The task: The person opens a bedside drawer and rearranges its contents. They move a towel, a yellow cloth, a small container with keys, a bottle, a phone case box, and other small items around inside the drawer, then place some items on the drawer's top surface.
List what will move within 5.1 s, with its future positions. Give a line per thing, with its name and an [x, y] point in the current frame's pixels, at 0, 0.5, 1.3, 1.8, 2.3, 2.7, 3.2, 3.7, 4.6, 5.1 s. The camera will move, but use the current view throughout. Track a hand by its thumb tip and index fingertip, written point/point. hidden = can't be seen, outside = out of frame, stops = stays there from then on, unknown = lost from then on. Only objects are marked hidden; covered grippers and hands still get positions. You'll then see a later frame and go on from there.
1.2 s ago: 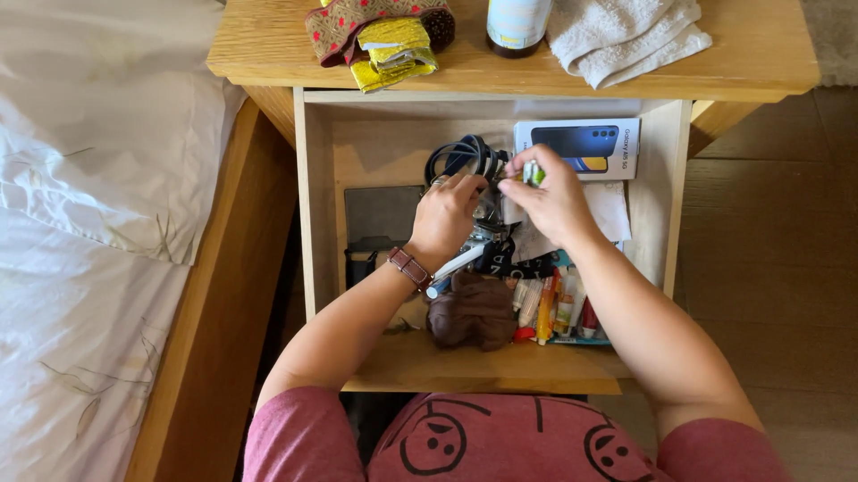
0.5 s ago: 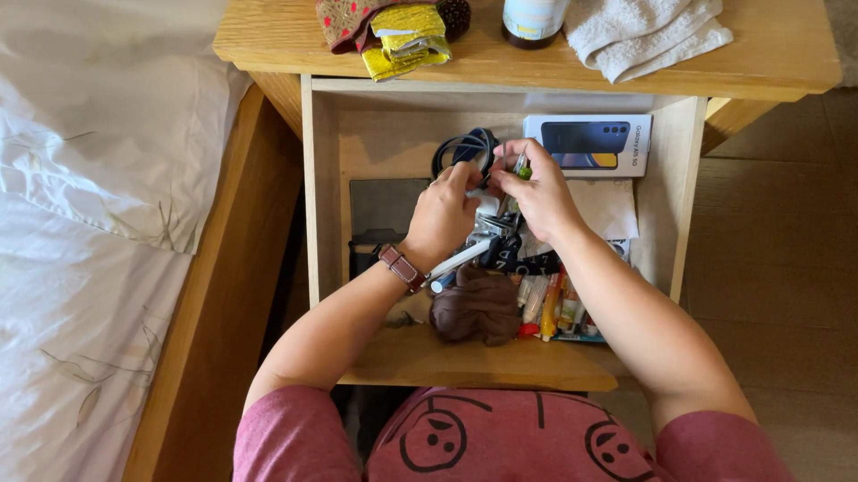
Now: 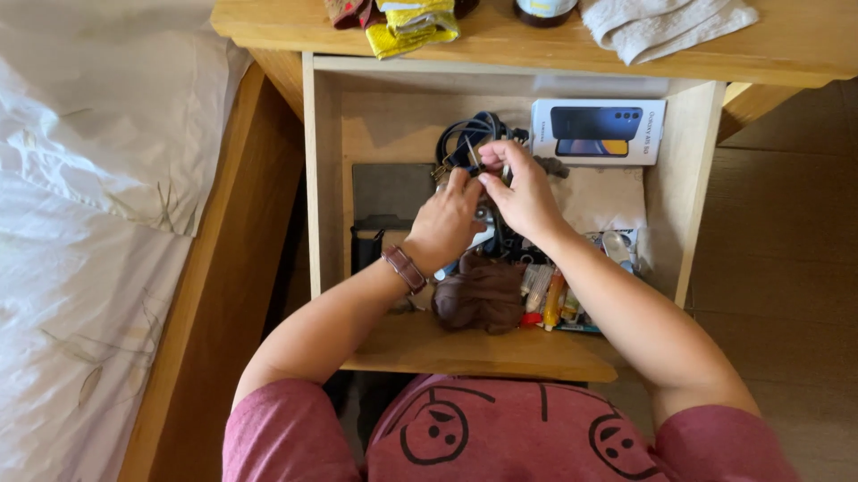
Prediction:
bunch of keys with green tag: [488, 190] [499, 195] [498, 197] [496, 195] [493, 195] [497, 197] [498, 193] [491, 192] [500, 196] [509, 200]
left hand: [484, 231]/[476, 193] [478, 218]/[474, 199] [468, 165]/[472, 157] [475, 152]/[480, 133] [472, 176]/[470, 163] [481, 219]/[475, 205] [487, 213]/[481, 207] [485, 167]/[481, 162] [480, 184]/[478, 177] [497, 193]/[495, 184]
right hand: [482, 178]/[481, 152] [513, 168]/[503, 162] [515, 260]/[519, 265] [521, 196]/[509, 193] [508, 180]/[508, 170] [510, 186]/[506, 166] [503, 208]/[504, 204] [488, 193]/[496, 183] [505, 177]/[513, 172] [488, 296]/[482, 296]

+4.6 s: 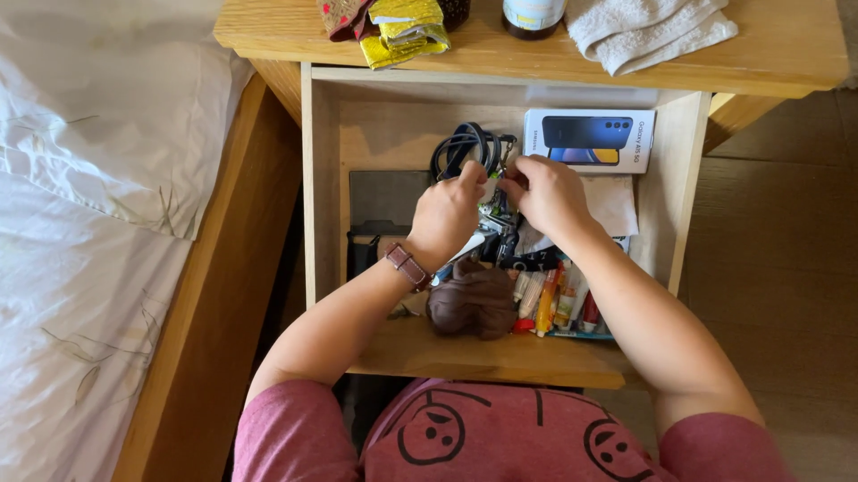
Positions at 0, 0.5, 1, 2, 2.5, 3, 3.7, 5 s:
brown spray bottle with white label: [534, 15] [534, 15] [534, 15] [534, 15] [534, 15] [472, 117] [417, 208] [365, 238]
long white stick: [460, 252] [460, 252] [460, 252] [460, 252] [460, 252] [460, 252] [460, 252] [407, 256]
left hand: [479, 191]/[476, 184] [495, 200]/[494, 191] [511, 205]/[509, 174] [488, 203]/[488, 188] [449, 290]/[455, 271] [473, 263]/[478, 263] [373, 254]/[379, 262] [393, 248]/[364, 232]
right hand: [503, 184]/[511, 179] [485, 301]/[480, 302] [505, 340]/[495, 342] [501, 316]/[492, 306] [503, 314]/[494, 307] [495, 74]/[533, 3] [396, 228]/[430, 180] [421, 267]/[418, 265]

